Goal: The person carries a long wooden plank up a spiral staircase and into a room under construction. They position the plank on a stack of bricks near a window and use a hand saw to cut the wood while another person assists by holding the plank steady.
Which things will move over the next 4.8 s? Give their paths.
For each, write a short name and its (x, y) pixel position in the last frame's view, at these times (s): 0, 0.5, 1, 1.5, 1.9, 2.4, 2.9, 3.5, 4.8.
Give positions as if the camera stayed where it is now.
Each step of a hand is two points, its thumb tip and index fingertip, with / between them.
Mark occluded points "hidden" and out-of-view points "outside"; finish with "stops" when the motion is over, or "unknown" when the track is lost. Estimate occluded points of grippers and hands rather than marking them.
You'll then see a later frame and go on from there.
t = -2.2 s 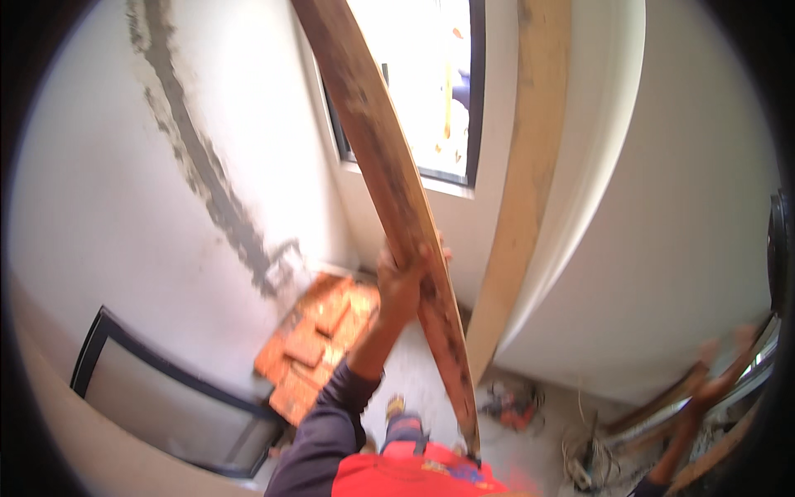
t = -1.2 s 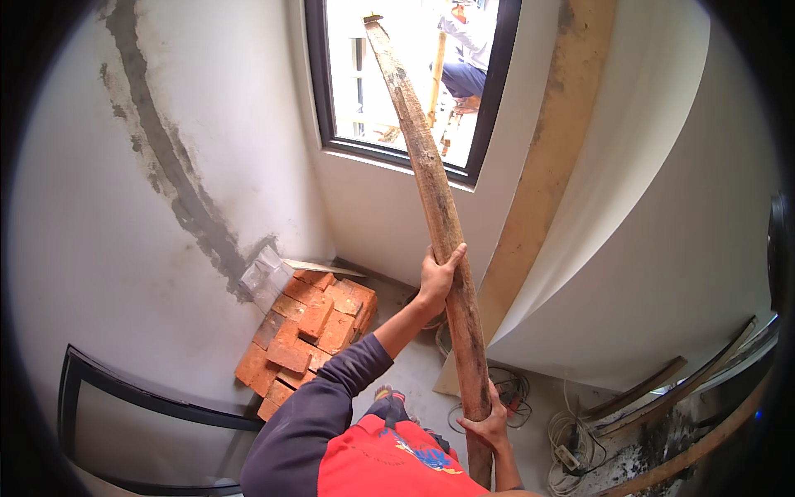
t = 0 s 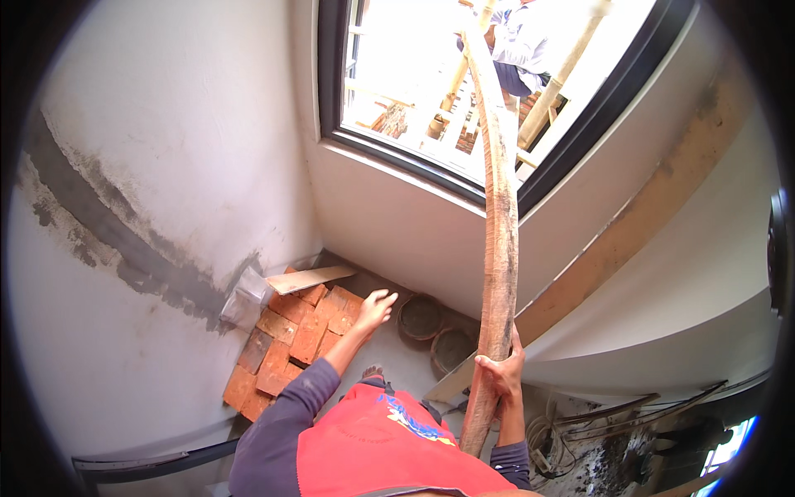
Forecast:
long rough wooden plank: (501, 211) (493, 202) (459, 189) (475, 222) (486, 280) (491, 286) (474, 260) (411, 77) (411, 77)
left hand: (396, 296)/(387, 293) (388, 328)/(384, 329) (467, 358)/(452, 339) (482, 310)/(472, 298) (488, 278)/(478, 278) (490, 281)/(479, 277) (491, 273)/(485, 269) (433, 233)/(431, 232) (336, 415)/(335, 416)
right hand: (475, 358)/(504, 319) (484, 271)/(503, 240) (461, 206)/(470, 192) (507, 345)/(512, 331) (469, 445)/(490, 427) (466, 453)/(497, 436) (446, 467)/(442, 461) (506, 487)/(515, 475) (511, 385)/(516, 367)

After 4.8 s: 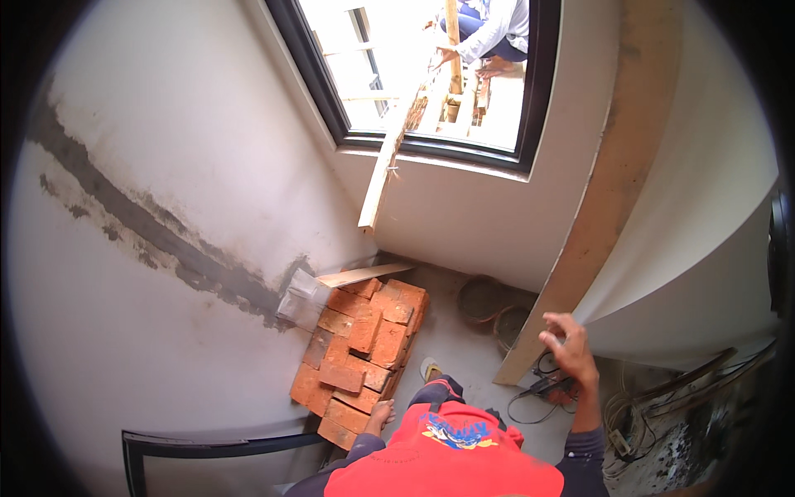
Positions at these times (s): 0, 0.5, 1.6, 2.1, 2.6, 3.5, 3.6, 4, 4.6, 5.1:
left hand: (393, 399)/(393, 402) (295, 302)/(285, 300) (224, 75)/(205, 67) (228, 74)/(203, 67) (225, 75)/(202, 68) (222, 78)/(201, 70) (222, 77)/(202, 70) stops
right hand: (543, 339)/(547, 318) (531, 160)/(557, 127) (539, 117)/(573, 114) (543, 117)/(581, 118) (544, 115)/(578, 114) (544, 115)/(579, 114) (545, 116)/(579, 115) (544, 116)/(577, 114) stops

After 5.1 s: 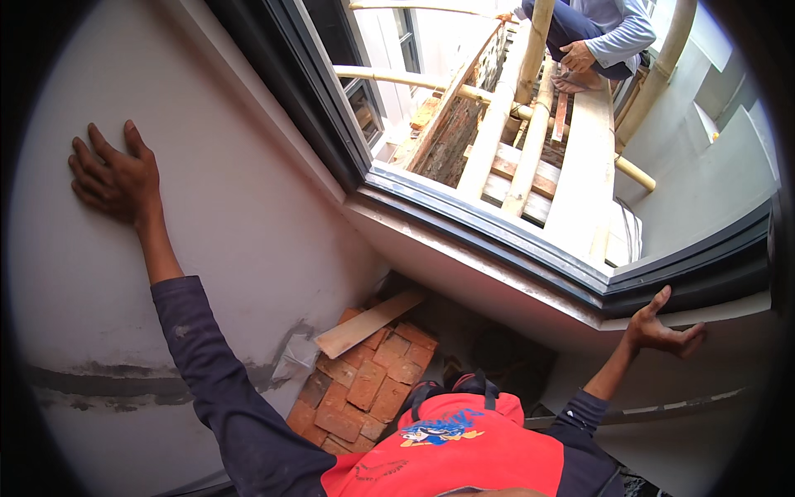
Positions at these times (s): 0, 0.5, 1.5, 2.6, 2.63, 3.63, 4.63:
left hand: (133, 119)/(96, 121) (135, 120)/(97, 121) (114, 158)/(87, 150) (359, 360)/(359, 356) (360, 362)/(360, 357) (375, 421)/(376, 417) (431, 492)/(428, 488)
right hand: (668, 281)/(703, 320) (668, 281)/(701, 320) (659, 277)/(697, 309) (483, 383)/(496, 366) (484, 398)/(495, 387) (492, 461)/(495, 458) (522, 424)/(524, 425)

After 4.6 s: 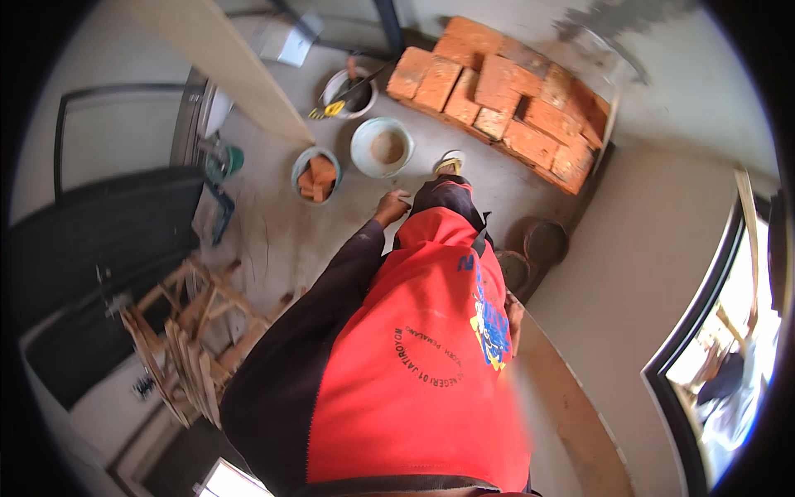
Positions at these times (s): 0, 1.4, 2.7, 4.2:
hand saw with yellow handle: (348, 96) (353, 85) (695, 268) (758, 304)
left hand: (408, 207)/(408, 200) (332, 110)/(332, 109) (638, 274)/(632, 262) (750, 230)/(754, 233)
right hand: (507, 296)/(500, 296) (453, 305)/(458, 307) (590, 285)/(618, 298) (716, 317)/(717, 315)

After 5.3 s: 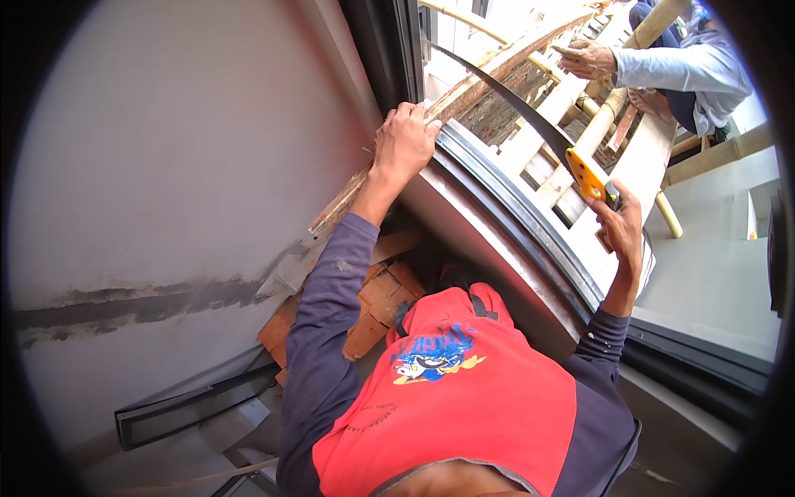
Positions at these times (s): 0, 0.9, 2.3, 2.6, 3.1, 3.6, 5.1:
long rough wooden plank: (466, 93) (492, 64) (480, 96) (461, 129) (427, 164) stops
hand saw with yellow handle: (547, 130) (526, 131) (562, 206) (552, 240) (531, 282) (495, 261) (481, 266)
left hand: (438, 123)/(425, 104) (453, 108)/(469, 88) (441, 146)/(437, 128) (421, 181)/(423, 162) (386, 212)/(393, 191) stops
right hand: (591, 198)/(595, 191) (573, 191)/(575, 174) (598, 304)/(604, 293) (589, 334)/(596, 326) (572, 382)/(581, 372) (549, 341)/(554, 331) (526, 343)/(527, 333)

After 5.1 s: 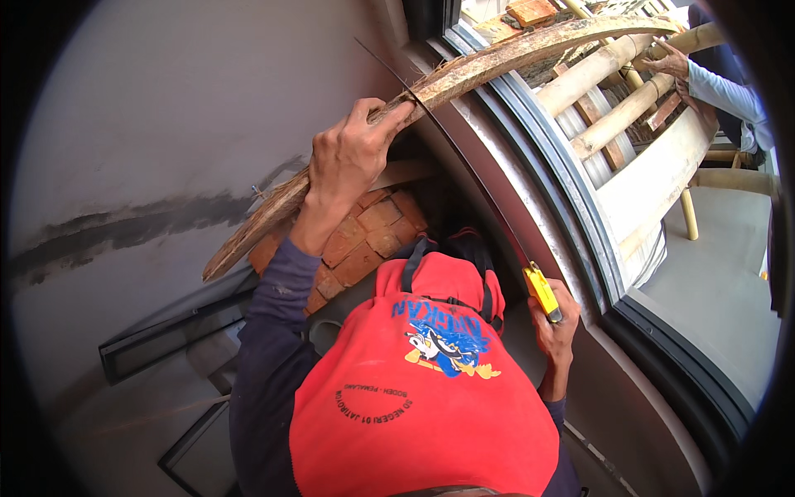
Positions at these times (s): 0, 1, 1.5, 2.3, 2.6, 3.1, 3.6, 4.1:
long rough wooden plank: (462, 75) (476, 67) (464, 74) (469, 75) (451, 131) (461, 136) (449, 120) (443, 124)
hand saw with yellow handle: (497, 209) (501, 204) (497, 206) (501, 213) (550, 234) (515, 270) (480, 268) (479, 270)
left hand: (397, 126)/(408, 106) (402, 125)/(411, 102) (401, 125)/(409, 105) (344, 180)/(313, 147) (388, 197)/(360, 175) (367, 232)/(340, 198) (338, 233)/(309, 204) (376, 195)/(337, 174)
right hand: (531, 305)/(535, 295) (532, 303)/(535, 293) (531, 302)/(532, 291) (526, 315)/(535, 304) (527, 337)/(541, 326) (524, 358)/(534, 355) (512, 346)/(522, 340) (511, 339)/(517, 331)

